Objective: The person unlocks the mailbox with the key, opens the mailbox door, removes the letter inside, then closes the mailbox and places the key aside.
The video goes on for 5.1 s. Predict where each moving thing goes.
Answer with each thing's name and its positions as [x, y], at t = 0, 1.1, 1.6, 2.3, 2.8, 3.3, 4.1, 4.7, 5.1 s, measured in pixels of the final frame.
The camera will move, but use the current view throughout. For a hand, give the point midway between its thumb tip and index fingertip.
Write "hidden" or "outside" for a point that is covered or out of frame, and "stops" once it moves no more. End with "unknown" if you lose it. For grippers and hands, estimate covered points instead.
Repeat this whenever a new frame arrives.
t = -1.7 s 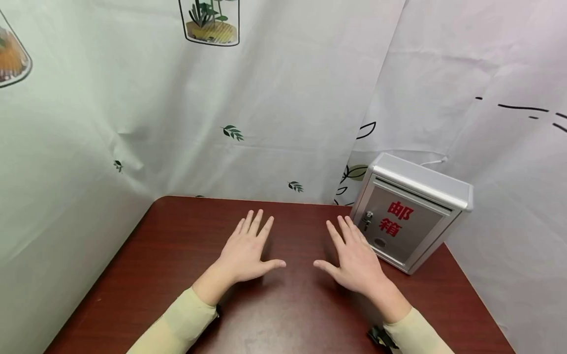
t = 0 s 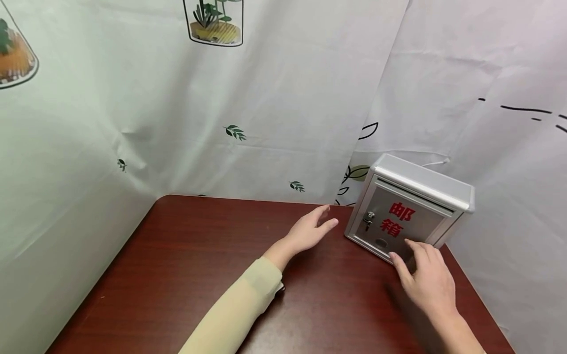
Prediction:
silver metal mailbox: [408, 212] [408, 212] [408, 213] [405, 212] [393, 212] [375, 210] [341, 205] [323, 205] [311, 204]
left hand: [331, 213] [350, 204] [357, 203] [354, 204] [342, 205] [325, 207] [293, 209] [275, 212] [264, 212]
right hand: [399, 250] [449, 239] [442, 243] [438, 248] [426, 236] [409, 232] [374, 223] [356, 219] [344, 216]

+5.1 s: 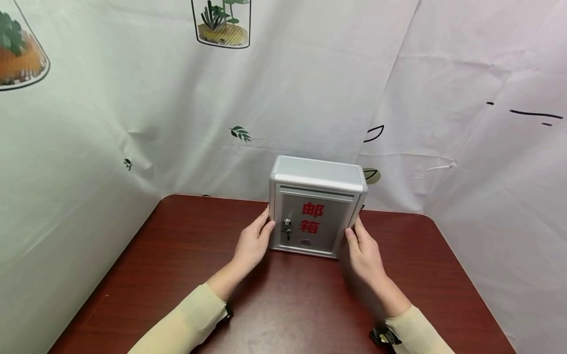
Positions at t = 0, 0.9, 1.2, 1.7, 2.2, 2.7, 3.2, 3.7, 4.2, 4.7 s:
silver metal mailbox: [315, 206] [303, 206] [303, 205] [303, 204] [303, 204] [303, 204] [303, 204] [303, 204] [303, 205] hidden
left hand: [268, 214] [256, 215] stops
right hand: [348, 219] [337, 219] [337, 218] [337, 217] [342, 216] [339, 218] [322, 225] [294, 235] [279, 237] [272, 236]

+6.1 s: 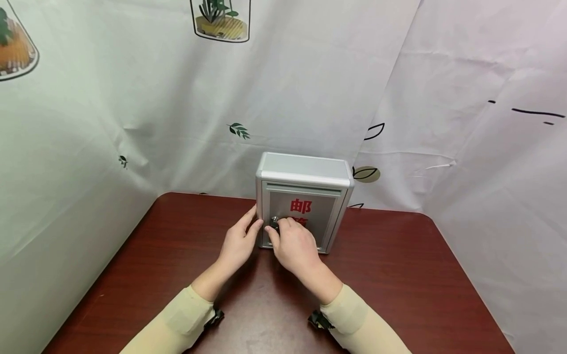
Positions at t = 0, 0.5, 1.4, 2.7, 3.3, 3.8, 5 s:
bunch of black-headed keys: [276, 226] [276, 227] [278, 227] [272, 240] [277, 254] [285, 265] [311, 284]
right hand: [269, 231] [268, 228] [266, 228] [265, 233] [269, 248] [276, 261] [303, 284]

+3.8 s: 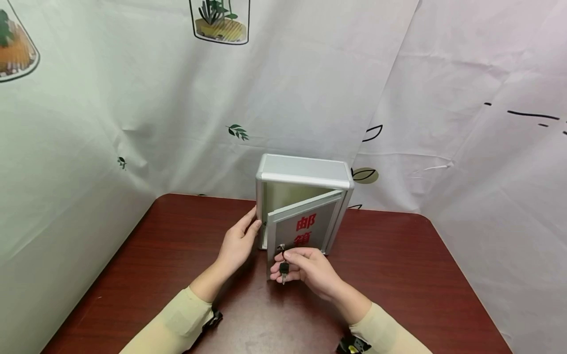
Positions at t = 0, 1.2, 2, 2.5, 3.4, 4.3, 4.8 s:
bunch of black-headed keys: [283, 265] [310, 285] [335, 291] [349, 293] [357, 294] stops
left hand: [254, 213] [254, 213] [254, 214] [254, 214] [248, 212] [266, 254] [261, 255]
right hand: [274, 262] [302, 285] [330, 294] [345, 297] [351, 294] stops

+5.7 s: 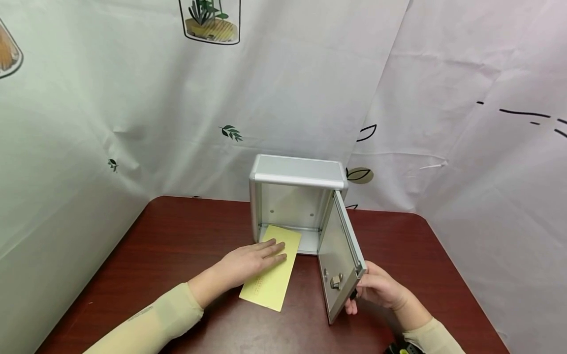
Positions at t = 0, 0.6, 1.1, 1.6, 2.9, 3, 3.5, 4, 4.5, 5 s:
yellow envelope: [271, 267] [274, 268] [287, 270] [291, 272] [255, 234] [249, 232] [216, 215] [201, 215] [195, 221] [192, 228]
left hand: [268, 261] [269, 264] [270, 265] [275, 270] [245, 245] [239, 242] [207, 228] [191, 222] [184, 225] [180, 230]

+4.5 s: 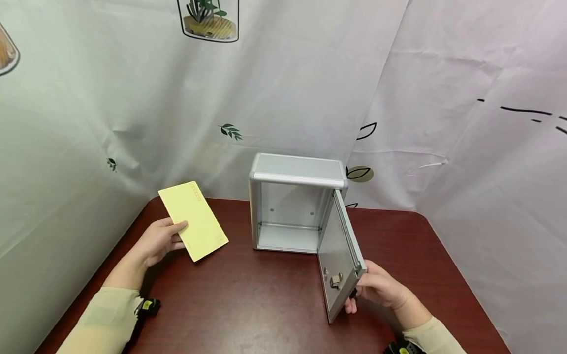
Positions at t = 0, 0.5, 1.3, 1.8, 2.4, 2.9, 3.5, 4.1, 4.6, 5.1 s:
bunch of black-headed keys: [353, 293] [353, 293] [354, 293] [354, 294] [354, 294] [354, 294] [354, 294] [354, 293] [346, 293] [333, 289]
yellow envelope: [194, 220] [192, 228] stops
left hand: [183, 224] [180, 229] [170, 232] [167, 232] [169, 229] [195, 219] [222, 220] [246, 215] stops
right hand: [346, 288] [346, 289] [347, 289] [347, 290] [347, 291] [347, 291] [347, 291] [347, 292] [341, 295] [326, 294]

